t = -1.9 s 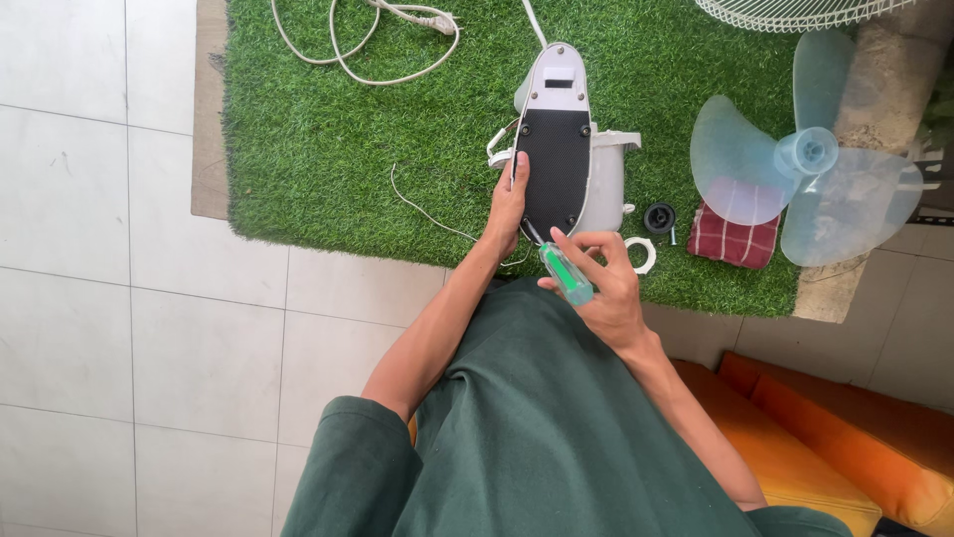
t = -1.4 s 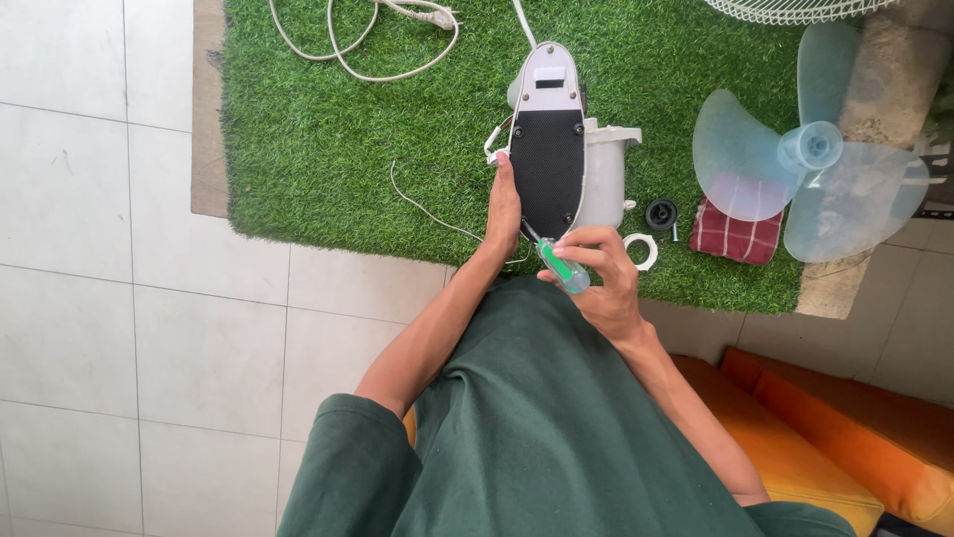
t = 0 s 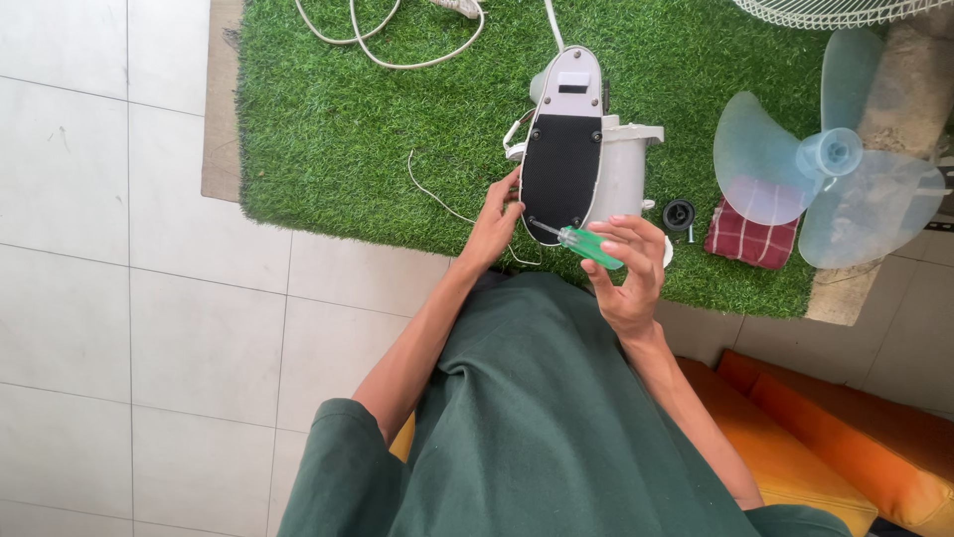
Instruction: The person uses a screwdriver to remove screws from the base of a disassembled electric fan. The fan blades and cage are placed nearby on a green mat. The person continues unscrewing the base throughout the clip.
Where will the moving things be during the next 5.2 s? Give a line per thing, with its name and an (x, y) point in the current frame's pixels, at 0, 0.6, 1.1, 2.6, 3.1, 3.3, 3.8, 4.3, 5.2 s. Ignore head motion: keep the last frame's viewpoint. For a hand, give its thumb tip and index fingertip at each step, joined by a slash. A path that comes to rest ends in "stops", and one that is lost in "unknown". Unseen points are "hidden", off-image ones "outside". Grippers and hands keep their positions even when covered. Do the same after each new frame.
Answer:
left hand: (521, 204)/(522, 166) (541, 237)/(548, 213) (539, 233)/(541, 218) (545, 220)/(541, 206) (543, 223)/(549, 198) (542, 223)/(548, 206) (540, 222)/(533, 207) (544, 220)/(531, 205) (536, 223)/(527, 210)
right hand: (583, 260)/(608, 240) (583, 270)/(620, 251) (565, 289)/(587, 272) (574, 283)/(608, 268) (602, 273)/(610, 267) (584, 286)/(608, 276) (590, 273)/(599, 268) (575, 280)/(592, 275) (564, 295)/(581, 286)

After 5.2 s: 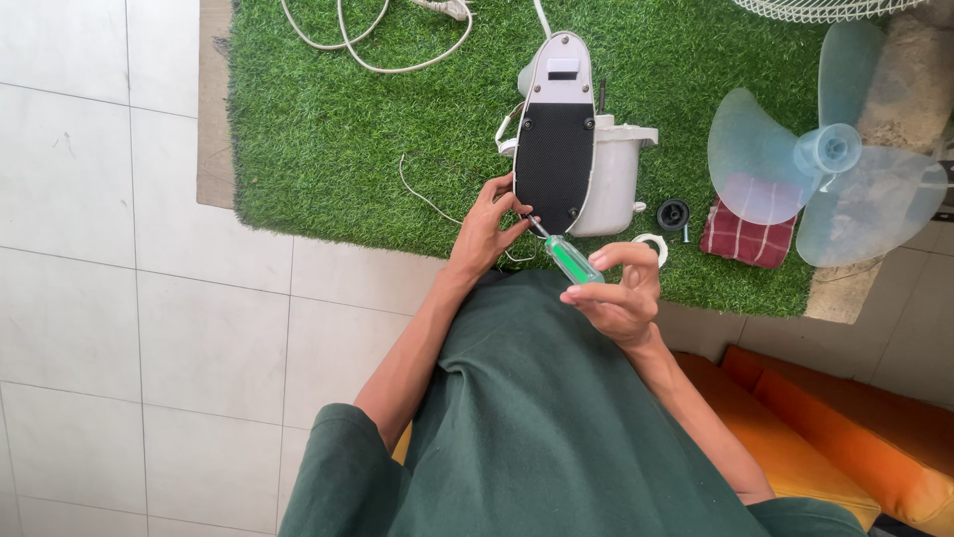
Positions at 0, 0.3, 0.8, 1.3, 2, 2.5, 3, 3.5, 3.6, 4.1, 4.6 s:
right hand: (558, 297)/(574, 288) (565, 287)/(576, 284) (587, 277)/(610, 273) (567, 289)/(591, 277) (585, 273)/(591, 270) (562, 289)/(585, 278) (576, 281)/(588, 266) (563, 299)/(581, 273) (557, 303)/(574, 280) (563, 284)/(591, 265) (571, 282)/(577, 280)

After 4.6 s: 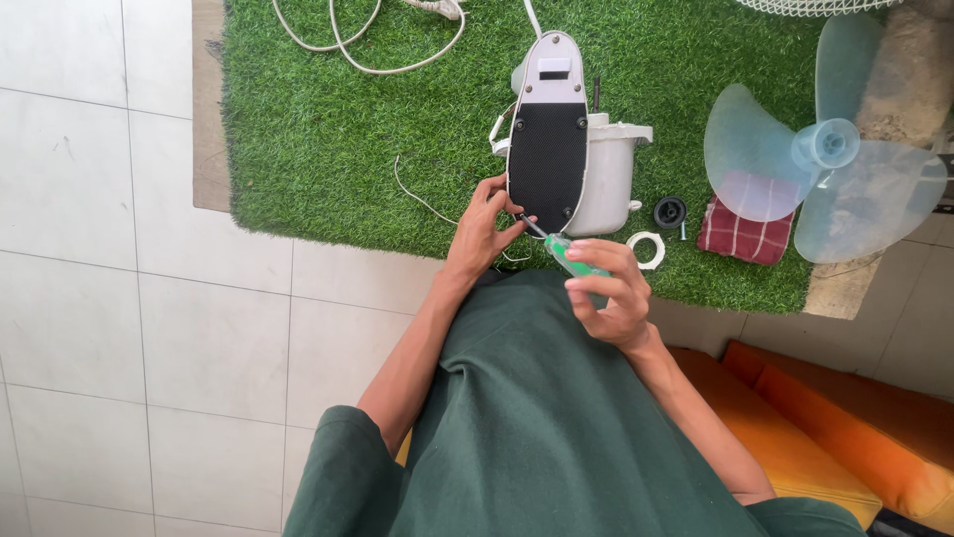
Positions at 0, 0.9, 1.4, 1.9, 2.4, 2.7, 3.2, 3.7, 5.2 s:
green-handled screwdriver: (568, 255) (570, 249) (560, 258) (561, 258) (572, 258) (596, 254) (615, 253) (614, 252) (601, 255)
left hand: (528, 223)/(512, 211) (528, 229)/(529, 207) (522, 229)/(524, 210) (527, 225)/(509, 210) (530, 218)/(508, 209) (533, 221)/(529, 190) (551, 226)/(547, 187) (552, 223)/(546, 192) (549, 223)/(543, 203)
right hand: (569, 279)/(575, 277) (585, 271)/(590, 250) (550, 295)/(557, 287) (569, 279)/(573, 268) (571, 281)/(575, 276) (606, 280)/(613, 274) (623, 273)/(630, 267) (618, 270)/(624, 264) (598, 273)/(628, 254)

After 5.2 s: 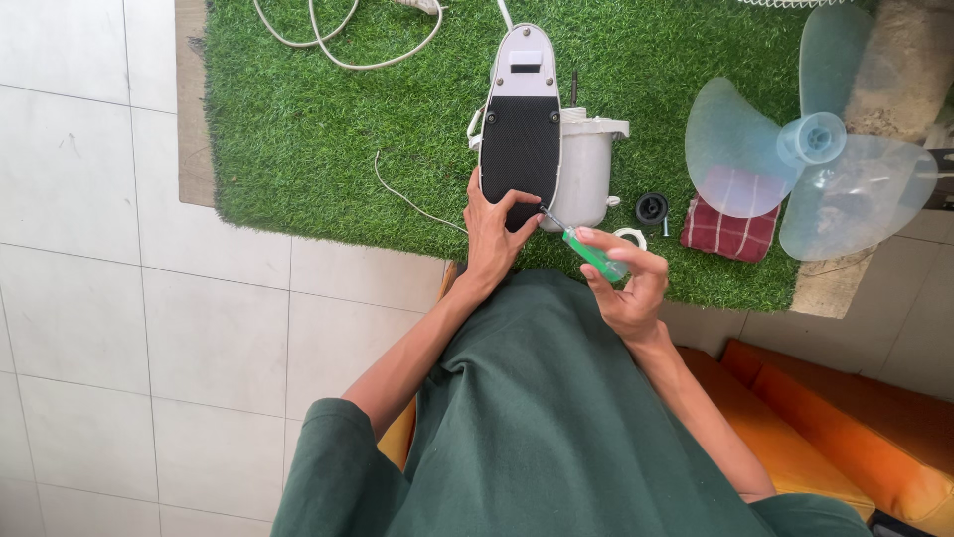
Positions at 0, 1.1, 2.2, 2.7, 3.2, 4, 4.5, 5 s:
right hand: (583, 268)/(612, 248) (574, 267)/(584, 257) (594, 262)/(602, 251) (578, 275)/(598, 264) (597, 266)/(614, 250) (579, 274)/(605, 252) (601, 272)/(597, 254) (583, 271)/(613, 251)

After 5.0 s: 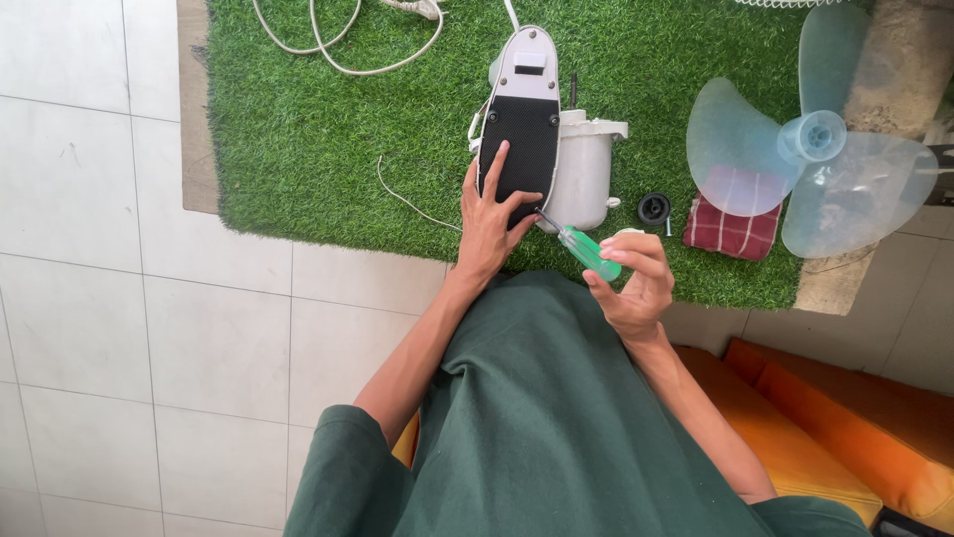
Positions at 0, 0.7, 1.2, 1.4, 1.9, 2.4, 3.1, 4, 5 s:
right hand: (584, 273)/(614, 253) (605, 275)/(595, 252) (572, 280)/(618, 246) (571, 273)/(604, 253) (593, 265)/(604, 248) (570, 281)/(587, 265) (570, 283)/(588, 268) (577, 284)/(595, 262) (578, 287)/(595, 263)

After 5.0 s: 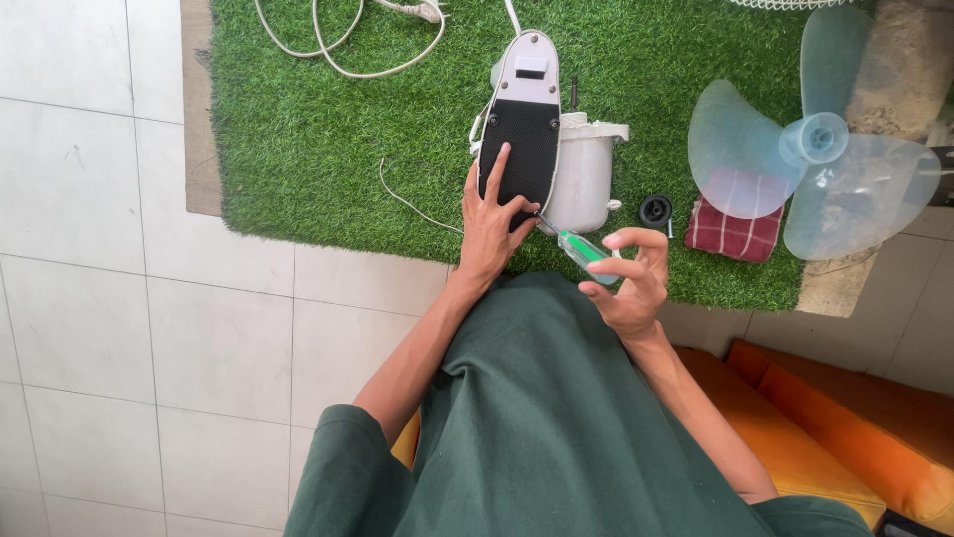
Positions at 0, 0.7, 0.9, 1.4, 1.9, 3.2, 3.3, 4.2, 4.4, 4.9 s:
green-handled screwdriver: (581, 251) (589, 249) (591, 247) (584, 250) (591, 244) (609, 182) (606, 170) (583, 156) (575, 159) (565, 165)
white fan body with black base plate: (523, 143) (524, 143) (525, 143) (525, 142) (528, 143) (543, 145) (544, 147) stops
left hand: (536, 225)/(531, 211) (537, 224)/(529, 212) (536, 225)/(528, 212) (536, 224)/(528, 212) (538, 224)/(531, 212) (524, 167)/(506, 122) (521, 153)/(510, 113) (524, 137)/(518, 117) stops
right hand: (579, 286)/(596, 263) (605, 271)/(609, 249) (614, 275)/(606, 256) (581, 274)/(612, 248) (606, 266)/(608, 241) (635, 211)/(652, 186) (628, 201)/(645, 178) (603, 181)/(616, 161) (588, 189)/(603, 168) (574, 196)/(588, 179)

